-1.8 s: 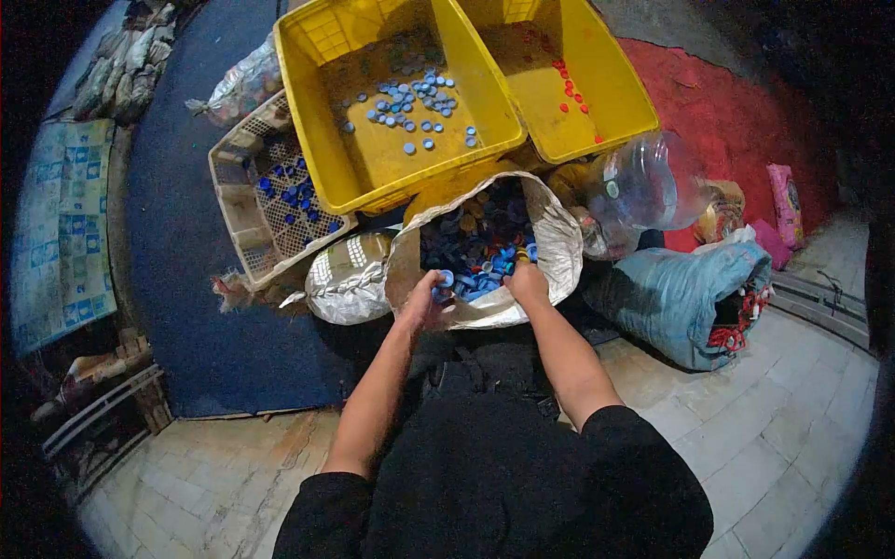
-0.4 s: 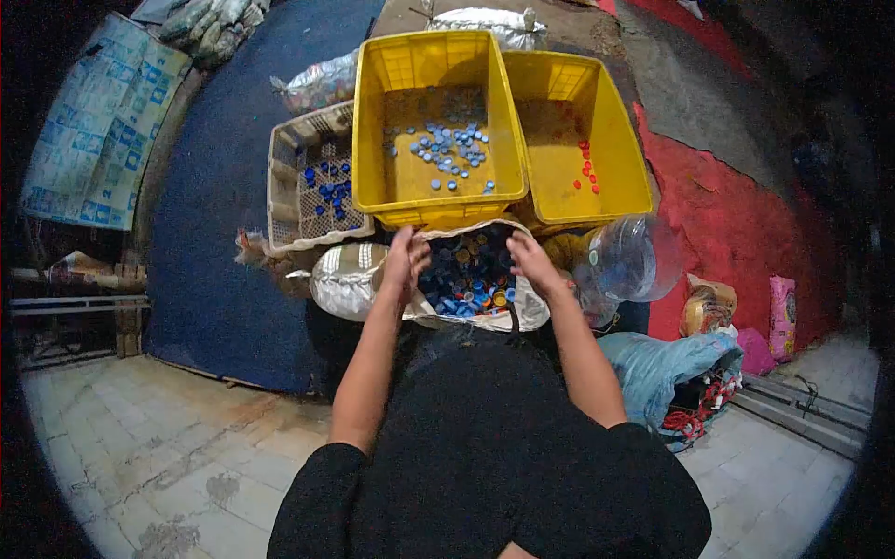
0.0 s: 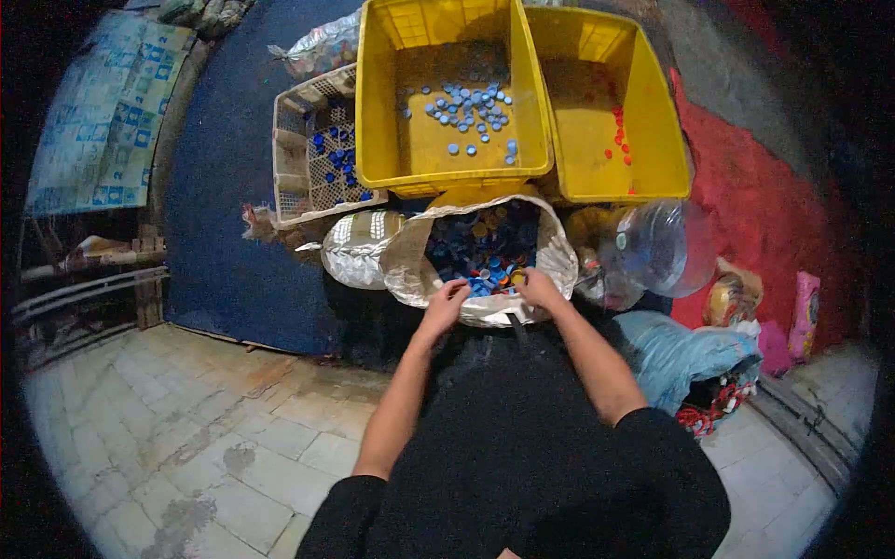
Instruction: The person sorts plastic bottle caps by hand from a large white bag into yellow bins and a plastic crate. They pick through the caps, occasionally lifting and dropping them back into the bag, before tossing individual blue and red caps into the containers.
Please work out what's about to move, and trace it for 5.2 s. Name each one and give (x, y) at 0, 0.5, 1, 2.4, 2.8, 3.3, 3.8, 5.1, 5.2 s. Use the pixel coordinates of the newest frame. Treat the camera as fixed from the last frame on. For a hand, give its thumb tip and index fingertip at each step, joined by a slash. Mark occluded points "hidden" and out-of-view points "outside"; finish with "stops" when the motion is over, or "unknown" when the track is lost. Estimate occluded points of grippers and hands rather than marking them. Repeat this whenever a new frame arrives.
dark blue bottle caps: hidden (469, 289) hidden (359, 264) hidden hidden hidden hidden hidden
dark blue bottle caps: hidden hidden (537, 273) (403, 249) hidden hidden hidden hidden hidden
left hand: (467, 287)/(465, 281) (477, 290)/(471, 283) (512, 250)/(508, 238) (328, 251)/(350, 240) (264, 217)/(283, 205) (420, 253)/(428, 249) (433, 274)/(432, 262) (373, 238)/(378, 228) (366, 244)/(370, 235)
right hand: (520, 281)/(521, 272) (515, 258)/(515, 252) (544, 269)/(538, 270) (398, 221)/(389, 236) (381, 189)/(390, 188) (509, 289)/(509, 289) (460, 274)/(466, 271) (470, 250)/(462, 243) (471, 247)/(463, 239)

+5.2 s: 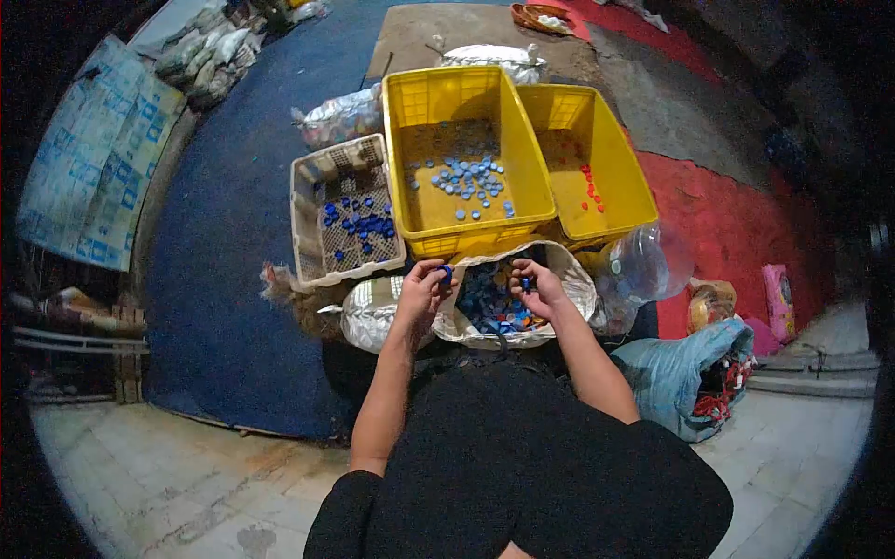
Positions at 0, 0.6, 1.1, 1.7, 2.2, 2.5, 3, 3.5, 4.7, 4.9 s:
dark blue bottle caps: (445, 275) (421, 326) (409, 315) hidden hidden hidden hidden hidden hidden hidden
dark blue bottle caps: (527, 282) (500, 296) (480, 306) hidden hidden hidden hidden hidden hidden hidden
left hand: (441, 270)/(441, 263) (418, 320)/(418, 314) (403, 305)/(408, 302) (355, 265)/(361, 258) (491, 292)/(488, 288) (488, 243)/(479, 245) (480, 291)/(473, 282) (507, 287)/(498, 287) (480, 296)/(479, 293) (486, 290)/(479, 286)
right hand: (522, 270)/(515, 265) (482, 309)/(485, 305) (480, 295)/(473, 300) (447, 258)/(449, 252) (521, 294)/(526, 289) (520, 302)/(521, 297) (501, 275)/(500, 266) (522, 293)/(522, 288) (518, 285)/(518, 289) (500, 278)/(500, 275)

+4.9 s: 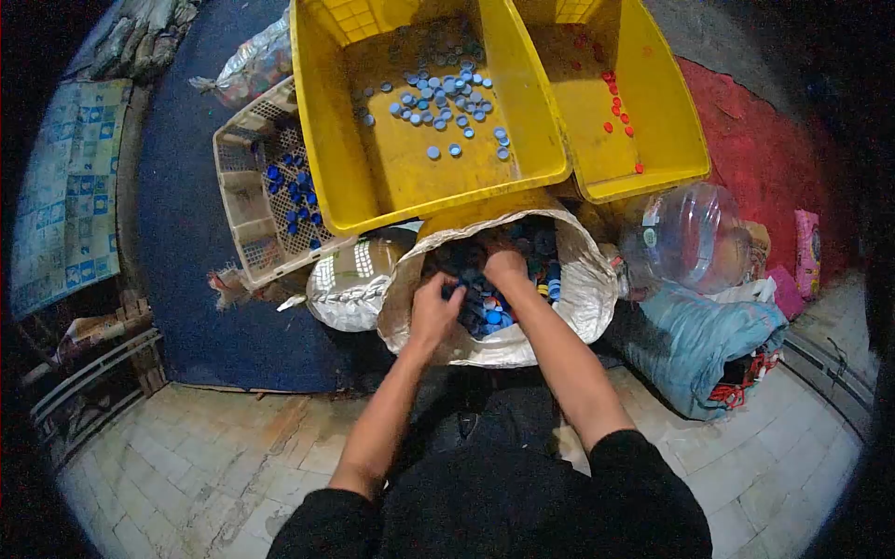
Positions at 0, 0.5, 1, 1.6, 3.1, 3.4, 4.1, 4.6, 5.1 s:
dark blue bottle caps: (449, 289) (453, 303) (380, 329) hidden hidden hidden hidden hidden hidden
dark blue bottle caps: hidden hidden hidden hidden (499, 300) (487, 284) hidden hidden (452, 303)
dark blue bottle caps: hidden hidden hidden hidden hidden (433, 304) hidden hidden (380, 333)
left hand: (462, 291)/(453, 281) (455, 309)/(455, 302) (362, 322)/(376, 317) (339, 328)/(347, 312) (441, 304)/(434, 312) (430, 307)/(432, 316) (416, 321)/(418, 322) (396, 329)/(400, 318) (365, 319)/(390, 317)
right hand: (487, 254)/(489, 246) (489, 254)/(491, 252) (406, 297)/(422, 300) (475, 280)/(482, 267) (490, 303)/(499, 301) (479, 294)/(478, 289) (458, 307)/(458, 298) stops

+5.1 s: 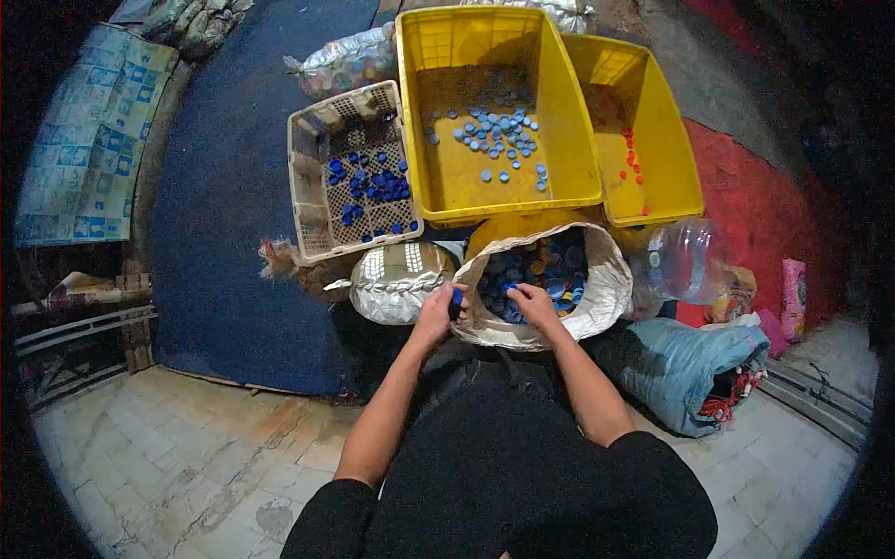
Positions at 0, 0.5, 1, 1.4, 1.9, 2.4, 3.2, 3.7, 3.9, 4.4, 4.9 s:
dark blue bottle caps: (509, 288) (468, 287) (332, 216) hidden hidden hidden hidden hidden hidden hidden hidden
dark blue bottle caps: (456, 299) (411, 288) hidden hidden hidden hidden hidden hidden hidden hidden hidden
light blue bottle caps: hidden hidden hidden hidden hidden hidden (499, 319) (512, 316) (518, 324) (510, 318) (513, 315)
light blue bottle caps: hidden hidden hidden hidden hidden hidden hidden hidden hidden (537, 283) (555, 284)
left hand: (448, 283)/(464, 288) (395, 277)/(410, 270) (305, 258)/(324, 242) (436, 284)/(438, 277) (504, 311)/(494, 307) (509, 310)/(493, 314) (510, 320)/(492, 315) (522, 321)/(506, 312) (525, 328)/(512, 319) (519, 322)/(508, 315) (518, 319)/(508, 314)
right hand: (513, 293)/(515, 290) (470, 273)/(452, 269) (421, 217)/(426, 208) (564, 306)/(568, 302) (565, 309)/(562, 304) (556, 313)/(561, 305) (524, 312)/(525, 300) (542, 297)/(540, 278) (510, 302)/(506, 294) (536, 276)/(531, 277) (510, 280)/(513, 266)

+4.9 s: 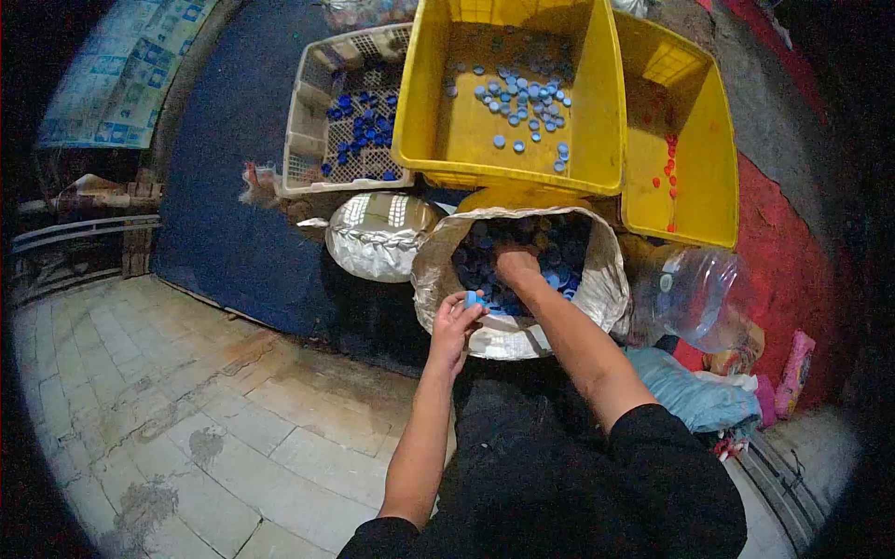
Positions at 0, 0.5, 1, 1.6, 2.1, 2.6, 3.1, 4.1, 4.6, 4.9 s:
light blue bottle caps: (473, 299) (498, 299) (516, 280) hidden hidden hidden hidden hidden hidden hidden
light blue bottle caps: (537, 277) (559, 286) (552, 298) hidden hidden hidden hidden hidden hidden hidden
light blue bottle caps: hidden hidden hidden hidden hidden hidden (473, 287) (455, 334) (513, 318) (536, 334)
light blue bottle caps: hidden hidden hidden hidden hidden hidden hidden (495, 275) (546, 310) (582, 336)
left hand: (477, 305)/(468, 295) (492, 300)/(500, 295) (518, 266)/(527, 277) (462, 240)/(474, 236) (486, 311)/(484, 301) (492, 297)/(481, 293) (482, 289)/(479, 281) (448, 328)/(455, 321) (514, 306)/(521, 309) (537, 312)/(549, 310)
right hand: (492, 260)/(501, 245) (567, 274)/(550, 260) (561, 276)/(547, 278) (579, 275)/(574, 267) (515, 271)/(513, 263) (510, 267)/(518, 265) (523, 270)/(514, 275) (496, 285)/(503, 272) (556, 304)/(545, 298) (592, 320)/(572, 317)

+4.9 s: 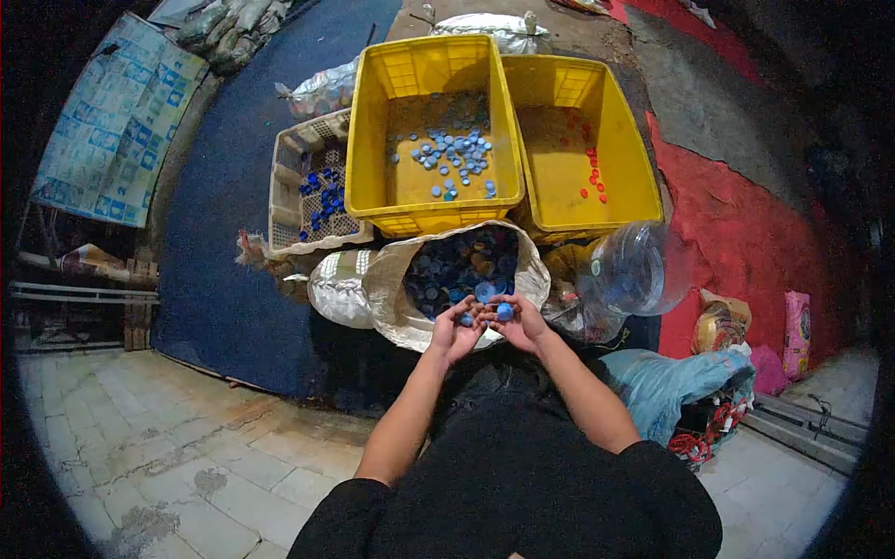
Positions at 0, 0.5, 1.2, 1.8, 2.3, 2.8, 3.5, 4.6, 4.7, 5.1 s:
light blue bottle caps: (466, 319) (472, 278) hidden hidden hidden hidden hidden hidden hidden hidden
light blue bottle caps: (503, 312) (505, 284) hidden hidden hidden hidden hidden hidden hidden hidden
dark blue bottle caps: hidden hidden hidden hidden hidden (438, 302) (425, 300) (420, 283) (419, 281) (369, 298)
dark blue bottle caps: hidden hidden hidden hidden hidden hidden (480, 281) (508, 322) (503, 322) (403, 285)
left hand: (462, 301)/(473, 298) (460, 264)/(475, 263) (396, 207)/(408, 198) (457, 329)/(444, 324) (451, 278)/(445, 269) (438, 305)/(437, 300) (419, 284)/(427, 292) (425, 290)/(422, 292) (427, 275)/(427, 281) (356, 283)/(371, 281)
right hand: (508, 297)/(491, 299) (514, 261)/(495, 272) (494, 212)/(491, 211) (465, 286)/(467, 282) (483, 292)/(482, 292) (466, 269)/(463, 258) (477, 288)/(476, 278) (505, 304)/(498, 308) (501, 303)/(492, 307) (404, 256)/(387, 269)

